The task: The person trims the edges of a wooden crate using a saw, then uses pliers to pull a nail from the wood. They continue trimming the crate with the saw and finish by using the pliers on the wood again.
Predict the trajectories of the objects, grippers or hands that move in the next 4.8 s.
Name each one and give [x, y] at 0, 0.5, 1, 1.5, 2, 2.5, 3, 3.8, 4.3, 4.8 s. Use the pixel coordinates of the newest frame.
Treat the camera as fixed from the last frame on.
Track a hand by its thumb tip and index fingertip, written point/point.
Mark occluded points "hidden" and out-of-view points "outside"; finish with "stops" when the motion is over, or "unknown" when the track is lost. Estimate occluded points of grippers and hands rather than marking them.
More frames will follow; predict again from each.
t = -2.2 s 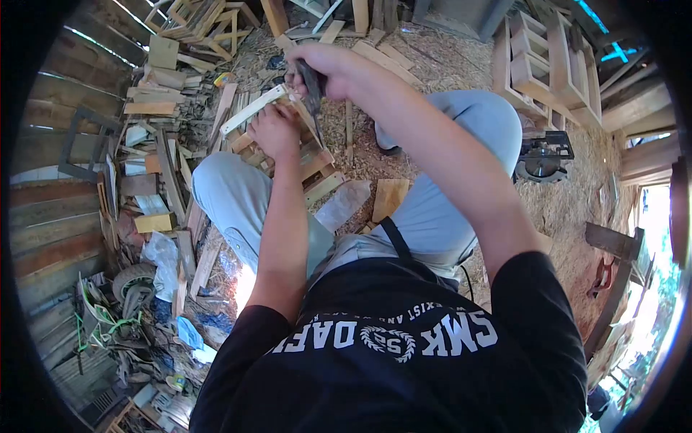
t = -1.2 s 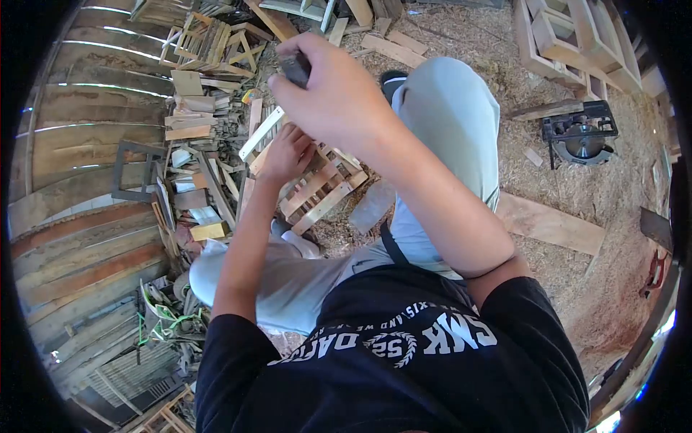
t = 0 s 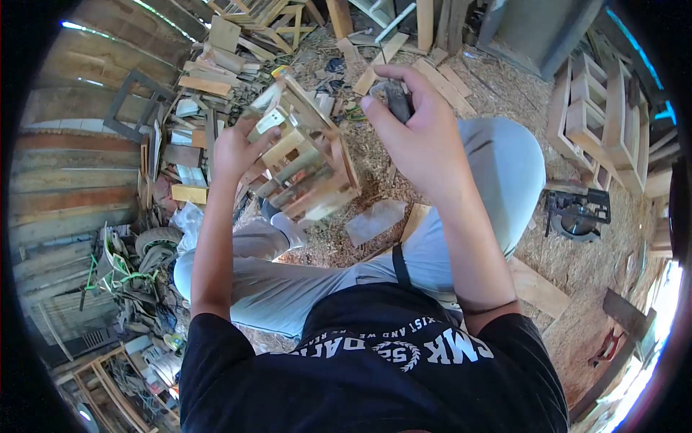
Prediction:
slatted wooden crate: [299, 152] [256, 138] [252, 142] [260, 136] [262, 131] [261, 131] [259, 133] stops
dark-handled hand saw: [394, 93] [334, 152] [311, 156] [329, 163] [325, 153] [323, 149] [319, 146] [314, 140] [320, 149] [314, 145]
left hand: [276, 131]/[258, 127] [280, 145]/[264, 146] [285, 149]/[270, 147] [292, 150]/[275, 158] [302, 141]/[278, 157] [298, 143]/[281, 152] [297, 143]/[279, 150] [299, 139]/[285, 137] [301, 138]/[284, 141] [302, 137]/[282, 142]
right hand: [365, 102]/[380, 79] [321, 169]/[336, 139] [321, 171]/[325, 159] [338, 183]/[340, 169] [340, 176]/[342, 167] [336, 172]/[339, 166] [329, 162]/[332, 164] [326, 150]/[331, 150] [329, 162]/[335, 150] [319, 160]/[326, 155]

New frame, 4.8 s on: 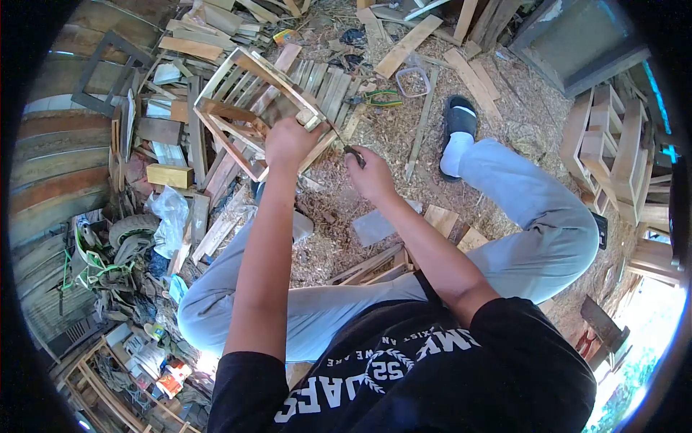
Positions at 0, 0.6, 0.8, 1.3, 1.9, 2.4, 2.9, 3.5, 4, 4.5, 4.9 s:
slatted wooden crate: [263, 114] [270, 113] [273, 112] [279, 115] [279, 116] [276, 115] [281, 116] [268, 117] [254, 124] [263, 129] [289, 129]
dark-handled hand saw: [339, 139] [344, 145] [341, 135] [345, 136] [346, 139] [345, 141] [347, 138] [343, 130] [391, 123] [413, 131] [415, 136]
left hand: [325, 127]/[295, 129] [325, 128]/[294, 124] [326, 129]/[294, 121] [326, 127]/[299, 124] [327, 125]/[298, 124] [320, 128]/[294, 129] [330, 129]/[300, 126] [330, 129]/[301, 128] [330, 134]/[303, 127] [299, 90]/[284, 72] [292, 100]/[316, 84]
right hand: [348, 159]/[352, 152] [347, 161]/[349, 154] [349, 155]/[350, 155] [354, 159]/[355, 156] [351, 158]/[354, 159] [350, 162]/[350, 161] [356, 159]/[357, 162] [346, 150]/[348, 144] [390, 161]/[398, 137] [417, 165]/[418, 144] [413, 164]/[413, 144]

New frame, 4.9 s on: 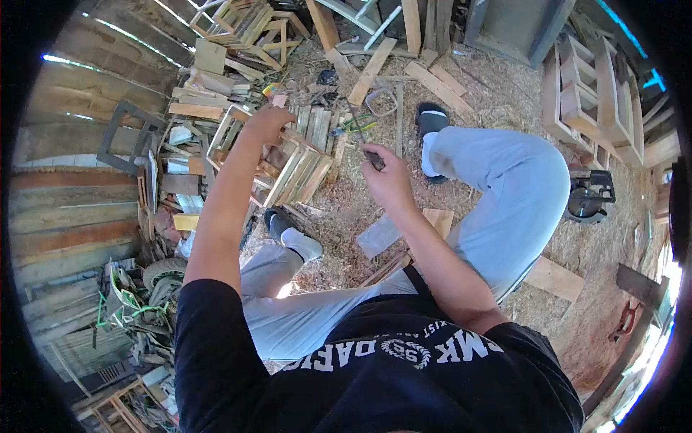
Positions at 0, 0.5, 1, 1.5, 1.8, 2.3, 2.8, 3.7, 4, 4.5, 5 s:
slatted wooden crate: [272, 160] [273, 163] [263, 142] [306, 169] [298, 200] [285, 222] [282, 232] [292, 222] [298, 217] stops
dark-handled hand saw: [362, 141] [358, 154] [388, 101] [349, 115] [322, 157] [309, 212] [293, 241] [294, 242] [295, 243] [296, 244] [300, 248]
left hand: [276, 140]/[292, 123] [263, 135]/[278, 127] [229, 125]/[225, 120] [299, 199]/[279, 185] [336, 234]/[294, 211] [347, 256]/[296, 239] [273, 221]/[284, 221] [253, 211]/[268, 205] stops
right hand: [365, 163]/[364, 148] [352, 164]/[353, 150] [380, 135]/[380, 116] [360, 158]/[355, 140] [349, 190]/[342, 173] [344, 246]/[337, 214] [326, 267]/[317, 239] [320, 267]/[316, 243] [321, 267]/[316, 245] [322, 268]/[316, 246] [326, 274]/[319, 249]

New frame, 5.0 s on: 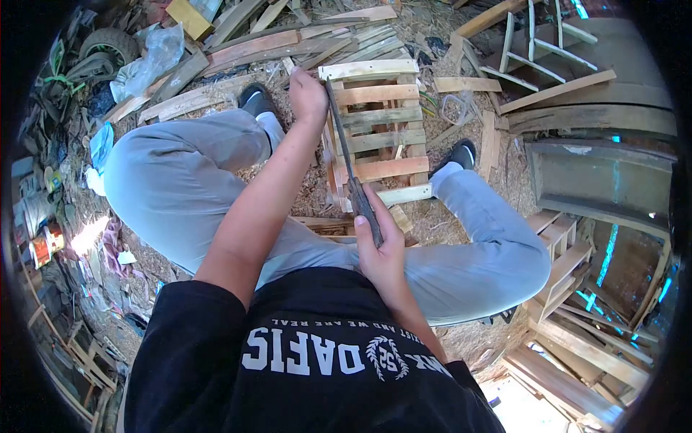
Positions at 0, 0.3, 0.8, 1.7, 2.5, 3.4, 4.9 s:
dark-handled hand saw: [349, 167] [353, 168] [363, 159] [355, 162] [351, 162] [350, 163] [433, 103]
left hand: [294, 66]/[312, 75] [291, 65]/[306, 72] [328, 102]/[319, 69] [329, 102]/[318, 71] [329, 106]/[324, 73] [327, 106]/[325, 72] [380, 98]/[378, 67]
right hand: [358, 218]/[368, 187] [364, 220]/[371, 190] [376, 215]/[383, 185] [367, 215]/[372, 185] [362, 213]/[365, 185] [363, 215]/[367, 186] [438, 135]/[444, 120]

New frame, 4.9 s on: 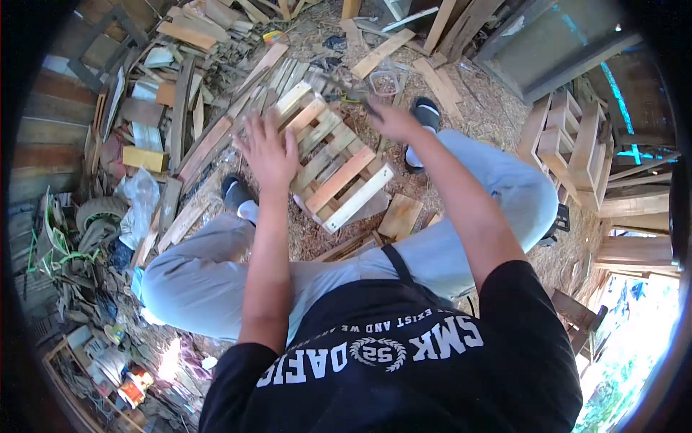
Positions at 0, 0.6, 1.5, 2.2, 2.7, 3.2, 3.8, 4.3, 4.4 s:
dark-handled hand saw: [351, 94] [350, 132] hidden hidden hidden hidden hidden hidden hidden
yellow-green handled pliers: hidden [347, 98] [358, 111] [281, 201] [275, 201] [280, 199] [279, 200] [279, 193] [278, 193]
left hand: [291, 131]/[272, 110] [299, 117]/[274, 98] [216, 112]/[213, 113] [255, 119]/[251, 135] [258, 121]/[256, 132] stops
right hand: [369, 117]/[367, 101] [357, 105]/[352, 96] [361, 130]/[357, 135] [282, 218]/[275, 218] [275, 216]/[271, 218] [278, 216]/[279, 214] [277, 205]/[276, 208] stops

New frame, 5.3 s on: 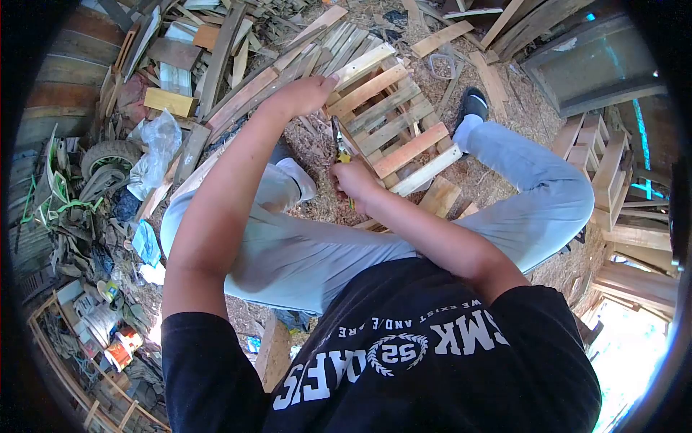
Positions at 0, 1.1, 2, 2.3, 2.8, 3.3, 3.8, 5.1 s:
yellow-green handled pliers: [343, 153] [342, 183] [348, 159] [349, 160] [345, 152] [343, 153] [344, 153] [328, 151]
right hand: [330, 171]/[330, 171] [324, 182]/[327, 192] [332, 173]/[342, 177] [336, 170]/[345, 175] [335, 165]/[345, 165] [329, 162]/[345, 166] [325, 160]/[341, 162] [309, 155]/[312, 154]

